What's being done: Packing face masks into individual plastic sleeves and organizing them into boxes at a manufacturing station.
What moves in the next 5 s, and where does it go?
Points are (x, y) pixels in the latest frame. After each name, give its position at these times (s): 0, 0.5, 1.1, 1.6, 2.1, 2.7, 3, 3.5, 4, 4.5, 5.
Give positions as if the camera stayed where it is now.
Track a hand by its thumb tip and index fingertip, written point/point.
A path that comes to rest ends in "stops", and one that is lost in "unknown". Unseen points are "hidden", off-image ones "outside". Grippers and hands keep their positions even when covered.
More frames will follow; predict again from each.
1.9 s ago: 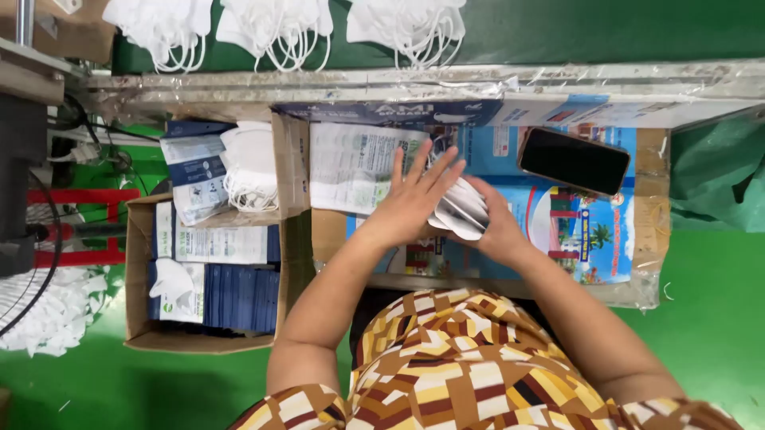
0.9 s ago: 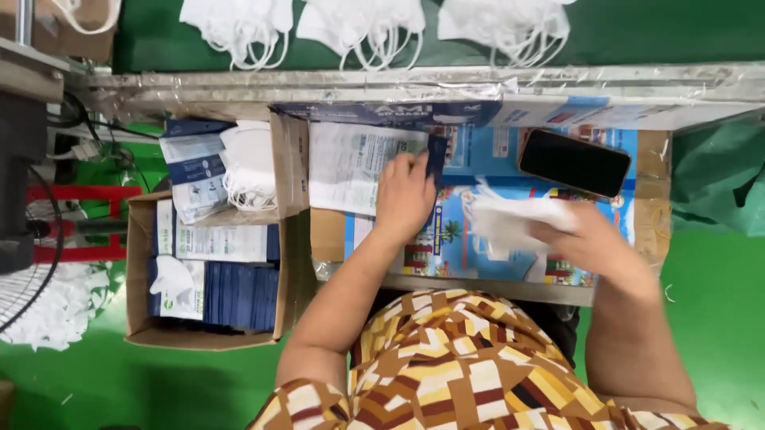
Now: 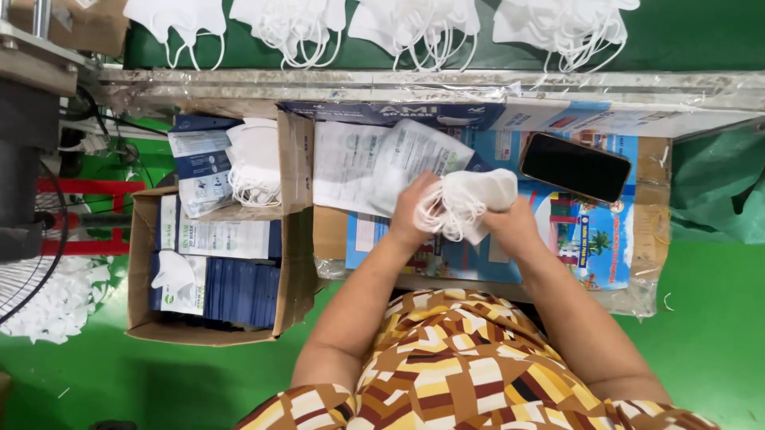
stack of white face masks: (473, 198) (480, 215) hidden hidden hidden hidden hidden hidden hidden hidden hidden
stack of white face masks: (559, 21) (559, 21) (559, 21) (559, 21) (559, 21) (581, 15) (504, 162) (472, 186) (476, 192) (506, 203) (494, 180)
white and navy plastic sleeve: (424, 167) (445, 239) (446, 239) (454, 236) (683, 57) hidden hidden hidden hidden hidden hidden
white and navy plastic sleeve: (353, 167) (353, 167) (353, 167) (353, 167) (353, 167) (353, 167) (353, 167) (353, 167) (353, 167) (370, 166) (378, 162)
left hand: (450, 203)/(445, 185) (458, 190)/(457, 183) (464, 211)/(455, 206) (471, 209)/(465, 203) (487, 67)/(469, 10) (502, 72)/(515, 51) (449, 183)/(448, 140) (461, 210)/(465, 149) (459, 201)/(477, 148) (423, 181)/(427, 156) (432, 183)/(429, 177)
right hand: (471, 210)/(472, 198) (470, 237)/(464, 229) (475, 217)/(478, 192) (483, 222)/(479, 207) (606, 162)/(594, 158) (581, 182)/(608, 141) (512, 185)/(530, 160) (467, 221)/(490, 167) (468, 213)/(484, 181) (530, 211)/(522, 203) (519, 205)/(514, 171)

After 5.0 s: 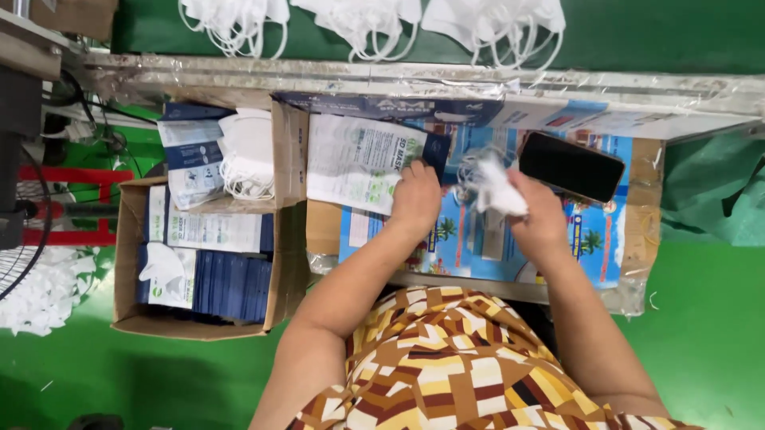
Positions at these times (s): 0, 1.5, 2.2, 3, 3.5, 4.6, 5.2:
stack of white face masks: (495, 186) (451, 286) (480, 199) hidden hidden hidden hidden
stack of white face masks: (495, 20) (495, 20) (495, 20) (495, 20) (495, 20) (535, 151) (511, 183)
white and navy plastic sleeve: (377, 165) (369, 171) (408, 181) (441, 215) (451, 229) outside outside
white and navy plastic sleeve: hidden hidden (352, 193) (352, 193) (352, 193) (484, 222) (421, 230)
left hand: (428, 185)/(425, 179) (420, 179)/(417, 164) (452, 200)/(447, 199) (437, 167)/(430, 176) (453, 188)/(450, 178) (504, 181)/(509, 169) (463, 256)/(439, 213)
right hand: (514, 210)/(510, 176) (466, 285)/(450, 272) (472, 198)/(480, 181) (471, 220)/(462, 201) (498, 227)/(494, 218) (526, 181)/(531, 151) (513, 192)/(517, 160)

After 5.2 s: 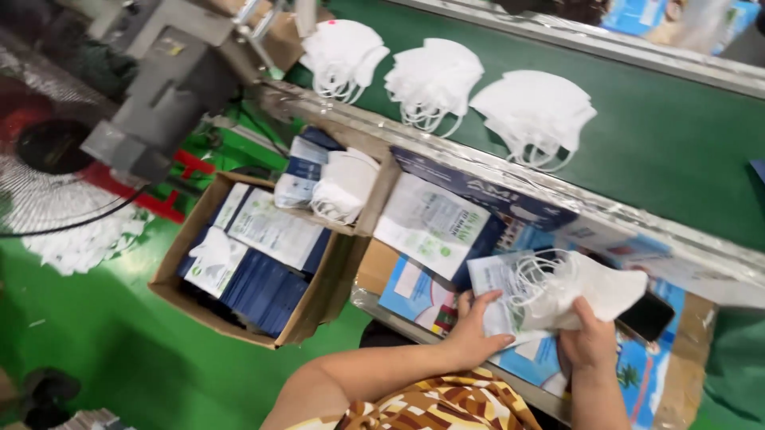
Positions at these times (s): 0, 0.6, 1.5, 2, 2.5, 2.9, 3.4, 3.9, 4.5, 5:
stack of white face masks: (578, 290) (569, 278) (541, 307) (548, 295) (560, 298) (532, 302) hidden hidden hidden hidden
stack of white face masks: (533, 112) (533, 112) (533, 112) (533, 112) (533, 112) (533, 112) (533, 112) (533, 112) (680, 132) (558, 283)
white and navy plastic sleeve: (508, 294) (443, 227) (472, 227) (461, 236) (505, 259) (506, 312) (511, 322) (524, 289) outside hidden
left hand: (508, 341)/(497, 291) (438, 225)/(425, 195) (489, 267)/(498, 235) (476, 258)/(471, 255) (510, 300)/(504, 295) (515, 282)/(514, 277) (516, 293)/(517, 286) (510, 249)/(521, 241) (639, 162)/(655, 135) (505, 270)/(511, 212)
right hand: (576, 300)/(587, 273) (568, 289)/(577, 272) (538, 322)/(537, 312) (543, 322)/(538, 297) (531, 292)/(539, 286) (503, 322)/(506, 307) (523, 316)/(530, 301) (568, 326)/(564, 310) (611, 321)/(606, 304) (543, 314)/(554, 291)

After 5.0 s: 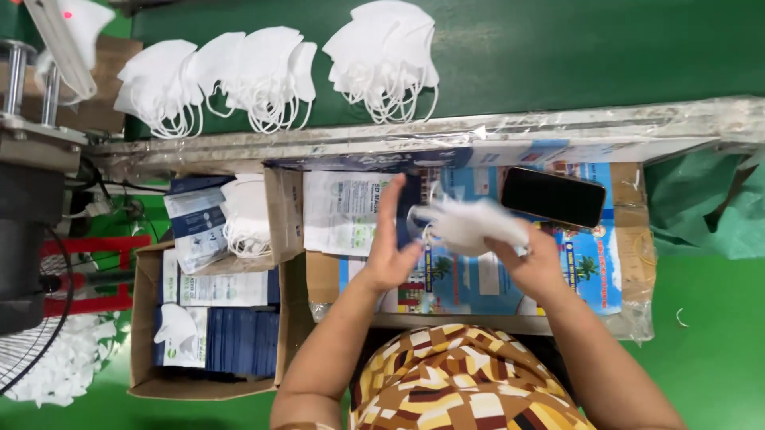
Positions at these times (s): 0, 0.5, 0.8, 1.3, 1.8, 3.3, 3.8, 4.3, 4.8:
stack of white face masks: (473, 226) (460, 247) (482, 249) (463, 258) (474, 240) hidden hidden hidden hidden
stack of white face masks: (381, 57) (381, 57) (381, 57) (381, 57) (381, 57) (381, 57) (505, 34) (475, 214) (453, 241)
white and navy plastic sleeve: (359, 213) (359, 213) (359, 213) (356, 220) (400, 236) (451, 238) outside hidden hidden
left hand: (422, 238)/(395, 183) (450, 241)/(456, 208) (416, 232)/(410, 201) (404, 212)/(397, 213) (451, 249)/(442, 247) (423, 214)/(422, 202) (537, 64)/(523, 15) (443, 216)/(446, 182) (445, 254)/(451, 210)
right hand: (489, 248)/(490, 222) (454, 260)/(466, 217) (496, 261)/(493, 244) (480, 269)/(474, 256) (463, 243)/(461, 236) (506, 242)/(498, 233) (549, 219)/(537, 204) (488, 220)/(491, 191) (448, 272)/(472, 209)

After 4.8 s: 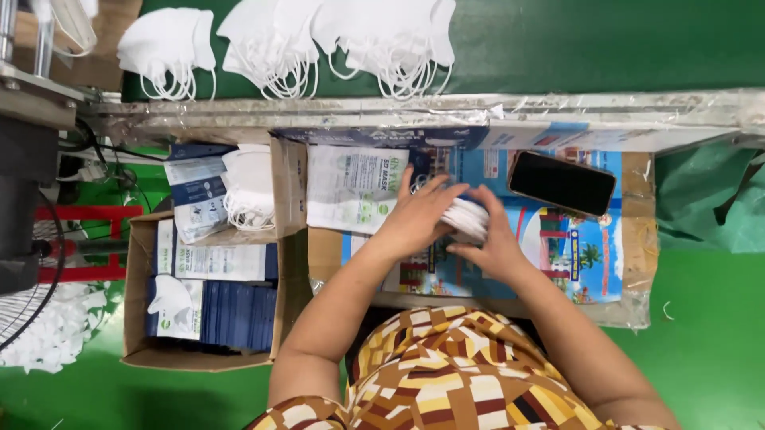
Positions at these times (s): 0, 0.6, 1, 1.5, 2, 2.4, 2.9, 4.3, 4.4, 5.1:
stack of white face masks: (464, 219) (572, 274) (516, 188) (448, 217) (465, 224) hidden hidden hidden hidden hidden
stack of white face masks: (386, 36) (386, 36) (386, 36) (386, 36) (386, 36) (386, 36) (386, 36) (487, 174) (477, 190) (466, 231)
white and navy plastic sleeve: (365, 189) (364, 187) (369, 185) (402, 186) (440, 243) (448, 253) (461, 224) outside hidden hidden
left hand: (451, 233)/(463, 187) (415, 202)/(405, 171) (415, 199)/(412, 189) (439, 217)/(426, 205) (450, 202)/(451, 201) (459, 213)/(456, 206) (451, 200)/(454, 199) (461, 192)/(472, 176) (458, 207)/(469, 194) (448, 238)/(467, 181)
right hand: (452, 251)/(483, 188) (532, 228)/(525, 231) (523, 200)/(524, 183) (459, 216)/(461, 202) (465, 253)/(457, 243) (470, 230)/(478, 203) (501, 232)/(495, 219) (524, 194)/(523, 155) (495, 204)/(499, 171) (457, 243)/(462, 213)

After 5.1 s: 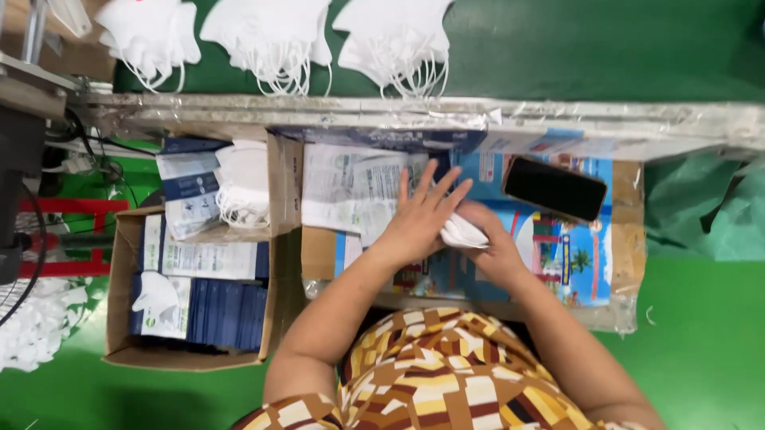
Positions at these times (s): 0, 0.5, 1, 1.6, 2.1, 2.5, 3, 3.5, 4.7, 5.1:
stack of white face masks: (463, 232) (570, 246) (476, 246) (489, 207) hidden hidden hidden hidden hidden hidden
stack of white face masks: (393, 39) (393, 39) (393, 39) (393, 39) (393, 39) (393, 39) (394, 25) (493, 184) (492, 228) (470, 232)
white and navy plastic sleeve: (385, 195) (403, 190) (418, 187) (433, 203) (444, 233) (447, 241) (652, 42) hidden hidden hidden
left hand: (445, 237)/(466, 182) (446, 203)/(432, 175) (457, 208)/(452, 188) (472, 224)/(464, 221) (462, 201)/(458, 198) (459, 209)/(460, 205) (429, 62)/(393, 0) (461, 191)/(468, 176) (470, 249)/(471, 177) (451, 227)/(470, 191)
right hand: (454, 243)/(460, 213) (540, 214)/(534, 212) (487, 263)/(484, 244) (479, 225)/(472, 221) (470, 254)/(472, 227) (486, 234)/(482, 224) (559, 201)/(561, 173) (502, 203)/(521, 161) (508, 244)/(502, 227) (469, 241)/(481, 205)

